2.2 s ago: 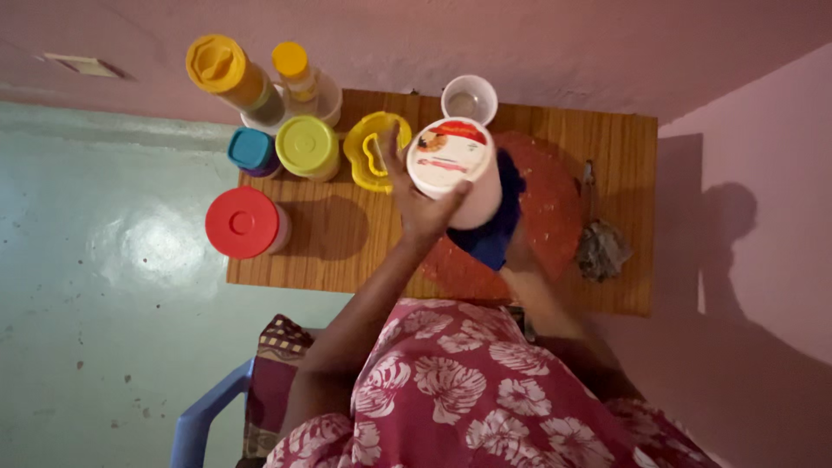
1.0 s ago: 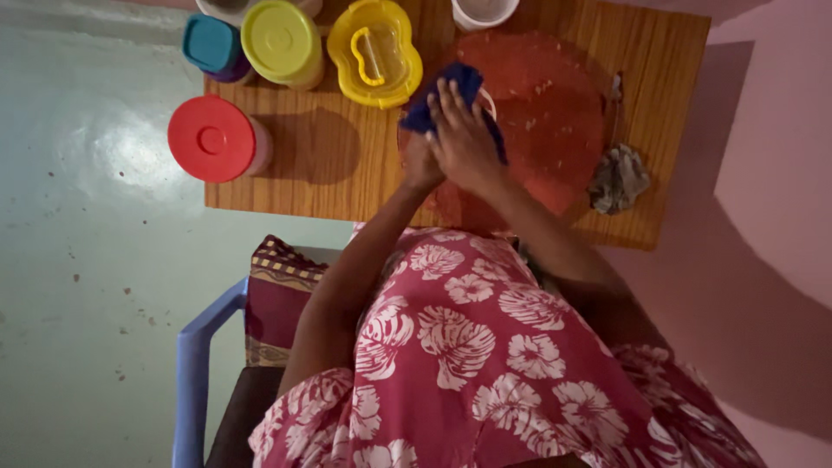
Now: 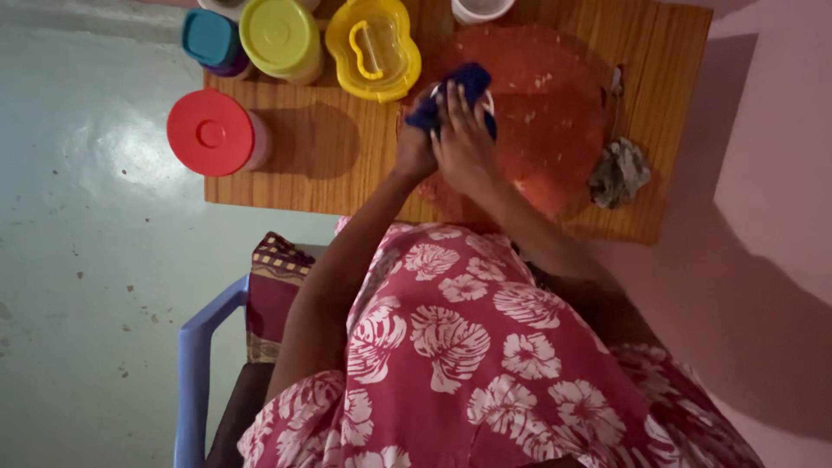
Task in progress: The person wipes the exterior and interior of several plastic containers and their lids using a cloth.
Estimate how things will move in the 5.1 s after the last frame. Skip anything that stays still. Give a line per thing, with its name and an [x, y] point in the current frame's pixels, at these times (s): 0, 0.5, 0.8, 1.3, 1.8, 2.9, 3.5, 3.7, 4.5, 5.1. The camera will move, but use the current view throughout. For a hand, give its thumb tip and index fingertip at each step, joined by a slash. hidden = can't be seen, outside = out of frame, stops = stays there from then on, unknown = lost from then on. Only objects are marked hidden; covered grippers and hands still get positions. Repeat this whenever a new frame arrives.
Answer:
white plastic jar with labelled lid: [465, 104] [462, 113] [469, 108] [457, 115] [459, 116] [501, 157] [447, 125] [445, 125] [457, 133] [456, 130]
dark blue cloth: [452, 100] [438, 147] [452, 90] [487, 121] [486, 103] [542, 131] [496, 188] [508, 151] [517, 169] [501, 128]
left hand: [459, 128]/[447, 92] [452, 122]/[437, 84] [456, 132]/[442, 92] [461, 136]/[434, 90] [471, 142]/[432, 90] [486, 166]/[480, 80] [468, 156]/[441, 99] [465, 154]/[433, 88] [443, 156]/[417, 58] [451, 125]/[419, 65]
right hand: [436, 134]/[450, 95] [442, 168]/[446, 128] [432, 120]/[448, 77] [482, 157]/[470, 121] [480, 93]/[479, 97] [546, 102]/[509, 102] [529, 149]/[495, 142] [516, 168]/[511, 132] [538, 148]/[503, 137] [499, 117]/[496, 131]

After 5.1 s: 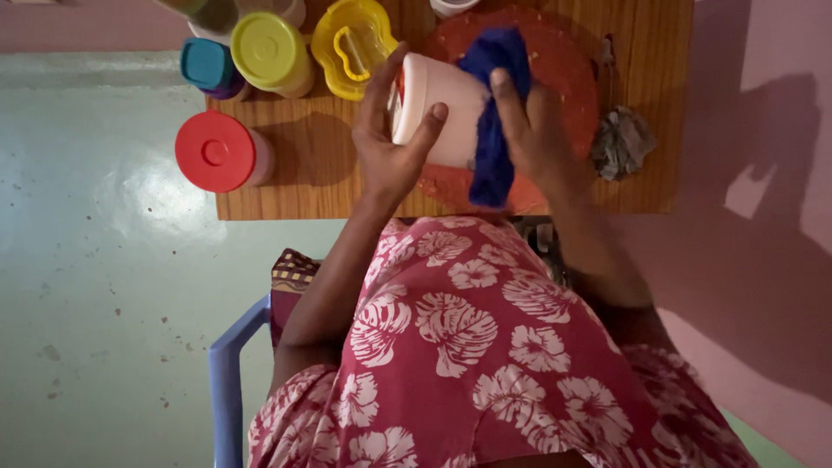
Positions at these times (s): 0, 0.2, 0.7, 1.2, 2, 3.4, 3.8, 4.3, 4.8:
white plastic jar with labelled lid: [446, 112] [442, 112] [440, 106] [437, 107] [443, 107] [426, 92] [460, 101] [463, 99] [463, 109]
dark blue cloth: [497, 104] [491, 127] [493, 126] [503, 128] [514, 120] [511, 142] [515, 70] [452, 108] [423, 103]
left hand: [440, 107]/[400, 49] [430, 103]/[388, 52] [428, 98]/[383, 42] [423, 101]/[378, 46] [429, 105]/[390, 46] [444, 107]/[412, 59] [486, 141]/[427, 72] [456, 135]/[433, 96] [443, 134]/[437, 108]
right hand: [493, 93]/[494, 108] [482, 153]/[511, 104] [497, 153]/[519, 109] [505, 142]/[537, 89] [521, 140]/[540, 98] [517, 110]/[496, 107] [527, 56]/[521, 61] [452, 160]/[448, 112] [411, 124]/[411, 93]

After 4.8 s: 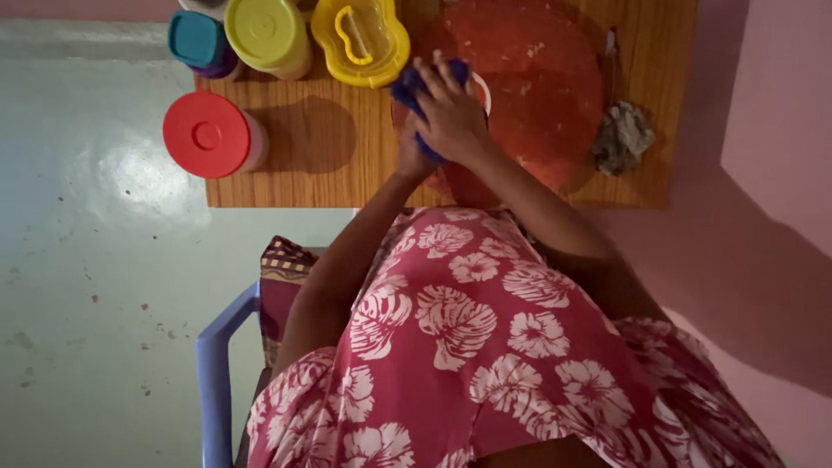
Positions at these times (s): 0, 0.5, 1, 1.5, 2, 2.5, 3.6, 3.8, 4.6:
white plastic jar with labelled lid: [465, 101] [456, 104] [473, 85] [543, 16] [544, 36] stops
dark blue cloth: [426, 94] [481, 124] [494, 75] [553, 16] [528, 122] [510, 130] [366, 156] [357, 92] [326, 120]
yellow container with handled lid: [360, 38] [360, 38] [360, 38] [360, 38] [360, 38] [394, 25] [251, 102] [212, 100] [186, 68]
left hand: [444, 126]/[439, 100] [469, 130]/[437, 82] [455, 156]/[426, 107] [446, 161]/[419, 113] [361, 62]/[360, 76] [364, 61]/[362, 71] [313, 128]/[310, 135] [312, 133]/[308, 146] [319, 156]/[307, 149]
right hand: [413, 115]/[415, 83] [481, 132]/[483, 107] [469, 94]/[521, 26] [545, 21]/outside [525, 145]/[540, 106] [504, 159]/[519, 122] [376, 148]/[360, 142] [356, 121]/[353, 99] [328, 157]/[321, 136]

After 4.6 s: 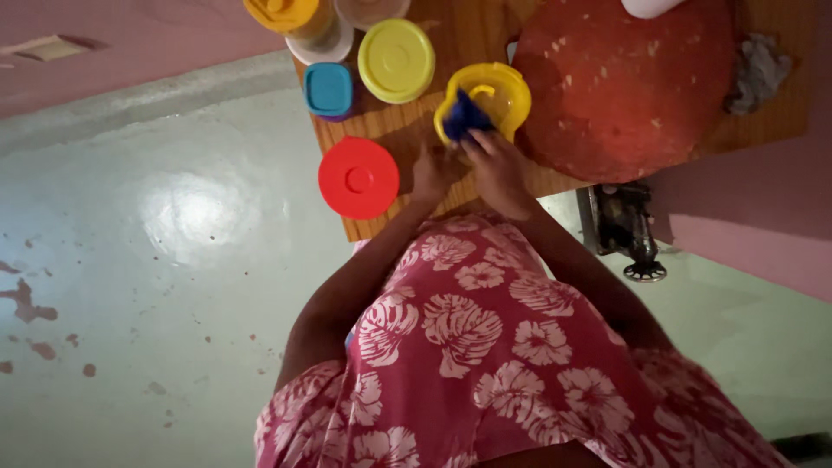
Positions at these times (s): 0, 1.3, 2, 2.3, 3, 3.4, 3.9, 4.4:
dark blue cloth: [464, 117] hidden [480, 170] stops
yellow container with handled lid: [484, 104] [530, 93] [531, 103] [510, 107] [493, 107] [493, 106] [485, 96] [485, 100]
grey rag: [758, 73] [758, 73] [758, 73] [779, 99] [602, 56] [510, 73] [476, 94] [471, 73]
left hand: [457, 154]/[440, 149] [520, 167]/[529, 136] [488, 146]/[471, 122] [477, 147]/[437, 125] [463, 147]/[454, 146] [468, 144]/[454, 149] [464, 142]/[446, 127] [464, 141]/[443, 119]
right hand: [481, 154]/[475, 135] [514, 195]/[517, 141] [820, 64]/[823, 57] [815, 86]/[823, 80] [613, 71]/[619, 33] [493, 100]/[492, 83] [478, 107]/[478, 82] [476, 112]/[465, 92]

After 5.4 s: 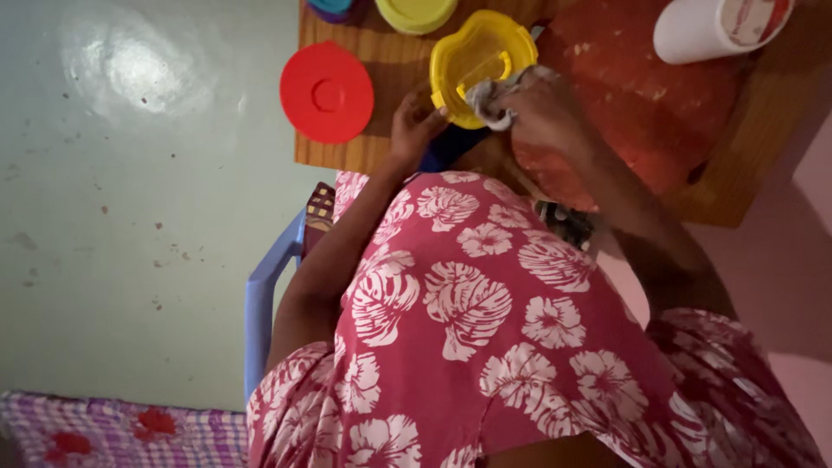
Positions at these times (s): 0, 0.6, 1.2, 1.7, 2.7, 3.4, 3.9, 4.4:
grey rag: [498, 99] [515, 79] [535, 51] [538, 34] outside [503, 18] [535, 4] [544, 65]
left hand: [443, 109]/[436, 90] [446, 109]/[439, 84] [445, 105]/[437, 80] [446, 107]/[437, 85] [444, 105]/[433, 95] [454, 99]/[456, 81] [463, 102]/[460, 92] [458, 108]/[463, 89]
right hand: [508, 125]/[490, 102] [515, 119]/[497, 102] [521, 73]/[521, 62] [529, 59]/[530, 46] [555, 21]/[546, 21] [505, 17]/outside [548, 5]/outside [546, 76]/[539, 53]

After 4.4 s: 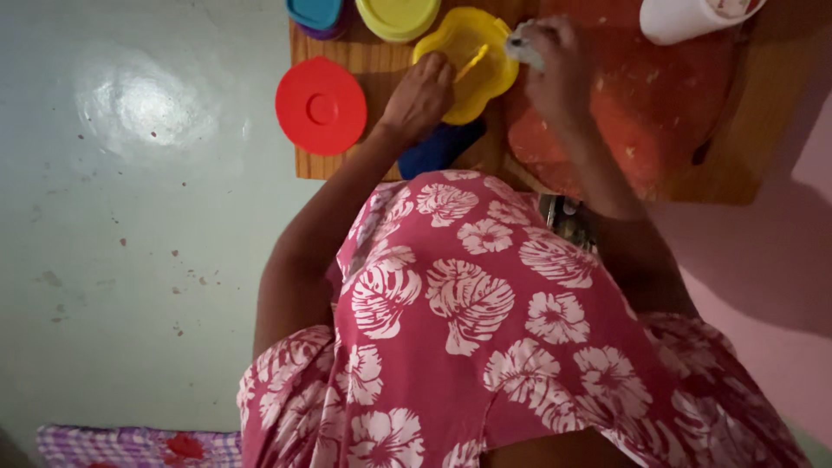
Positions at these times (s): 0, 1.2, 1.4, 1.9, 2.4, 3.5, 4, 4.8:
yellow container with handled lid: [465, 65] [460, 65] [467, 60] [463, 65] [461, 67] [457, 57] [462, 45] [456, 51]
grey rag: [528, 47] [486, 53] [541, 13] [502, 47] [504, 53] [440, 107] [439, 87] [521, 34]
left hand: [445, 95]/[448, 76] [425, 89]/[426, 50] [441, 104]/[413, 51] [455, 133]/[408, 60] [453, 130]/[407, 60] [448, 125]/[395, 55] [440, 114]/[394, 45] [444, 118]/[391, 48]
right hand: [530, 58]/[522, 35] [489, 57]/[487, 27] [529, 20]/outside [481, 63]/[474, 46] [494, 81]/[480, 74] [446, 110]/[435, 94] [445, 107]/[427, 82] [491, 86]/[488, 68]

